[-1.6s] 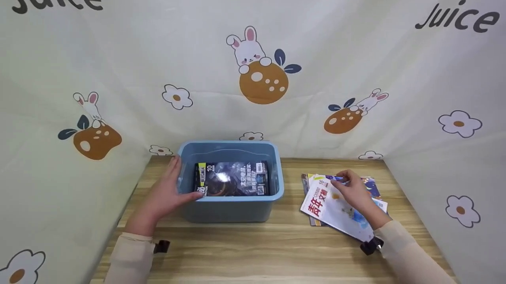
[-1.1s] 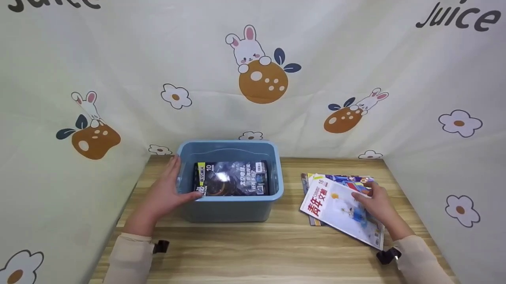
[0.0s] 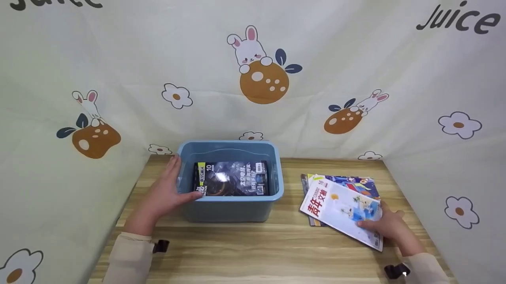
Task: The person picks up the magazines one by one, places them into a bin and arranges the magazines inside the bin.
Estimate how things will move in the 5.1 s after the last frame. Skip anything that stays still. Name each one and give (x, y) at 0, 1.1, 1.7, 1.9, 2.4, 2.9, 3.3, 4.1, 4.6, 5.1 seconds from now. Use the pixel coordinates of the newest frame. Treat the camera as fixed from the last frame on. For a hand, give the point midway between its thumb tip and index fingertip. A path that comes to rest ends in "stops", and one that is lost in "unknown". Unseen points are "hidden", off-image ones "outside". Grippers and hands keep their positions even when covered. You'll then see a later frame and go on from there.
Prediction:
white magazine with red title: (342, 210) (346, 206) (347, 201) (348, 198) (347, 191) (341, 183) (336, 173) (312, 157) (292, 155) (273, 155)
right hand: (367, 213) (369, 207) (370, 203) (371, 199) (370, 192) (366, 184) (362, 174) (339, 157) (318, 153) (300, 151)

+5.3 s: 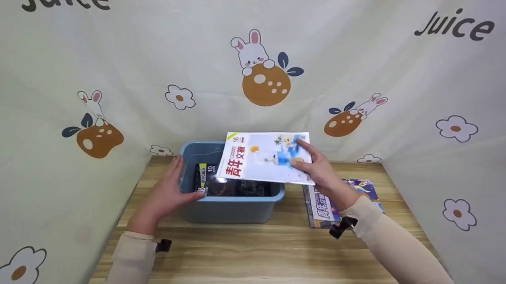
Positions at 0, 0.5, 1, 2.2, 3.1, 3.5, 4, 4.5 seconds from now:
white magazine with red title: (265, 157) (246, 162) (232, 168) (228, 178) (230, 181) (232, 186) stops
right hand: (292, 151) (270, 154) (252, 159) (241, 170) (246, 160) (271, 154) (314, 172) (340, 181)

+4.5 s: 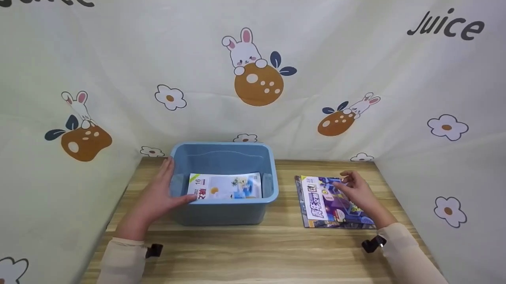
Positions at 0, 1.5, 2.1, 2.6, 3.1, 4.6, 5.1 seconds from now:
purple cartoon magazine: (336, 202) (339, 200) (338, 199) (338, 199) (346, 195) (327, 169) (305, 159)
right hand: (334, 181) (355, 197) (355, 197) (358, 195) (366, 191) (352, 165) (335, 154)

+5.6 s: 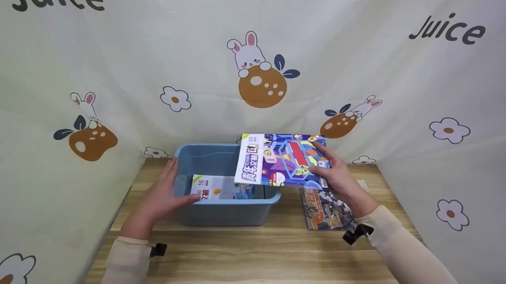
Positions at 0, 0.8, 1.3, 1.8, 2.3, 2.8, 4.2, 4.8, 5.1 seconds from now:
purple cartoon magazine: (282, 161) (239, 166) (226, 173) (221, 176) (221, 177) (225, 181) (228, 187) stops
robot-cover magazine with orange title: (332, 207) (332, 207) (332, 207) (332, 207) (332, 207) (332, 207) (332, 207) (342, 200) (343, 200)
right hand: (308, 156) (263, 158) (247, 162) (243, 164) (243, 165) (243, 165) (347, 188) (356, 201) (357, 201)

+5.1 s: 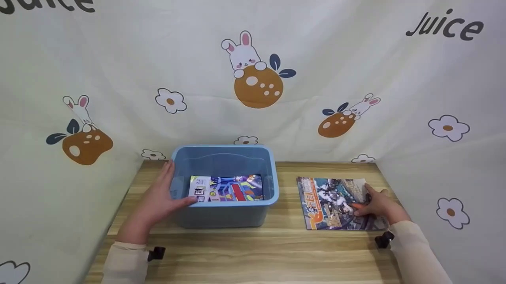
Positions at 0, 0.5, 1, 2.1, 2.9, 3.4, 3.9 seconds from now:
robot-cover magazine with orange title: (338, 204) (338, 203) (338, 201) (325, 172) (282, 167) (256, 166) (235, 170)
right hand: (357, 200) (357, 199) (357, 195) (350, 170) (315, 160) (286, 158) (268, 158)

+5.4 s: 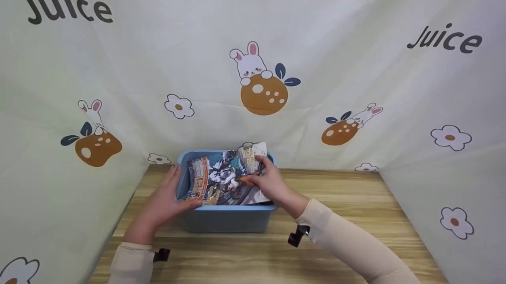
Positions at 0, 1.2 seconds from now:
robot-cover magazine with orange title: (227, 178) (231, 188)
right hand: (247, 169) (262, 168)

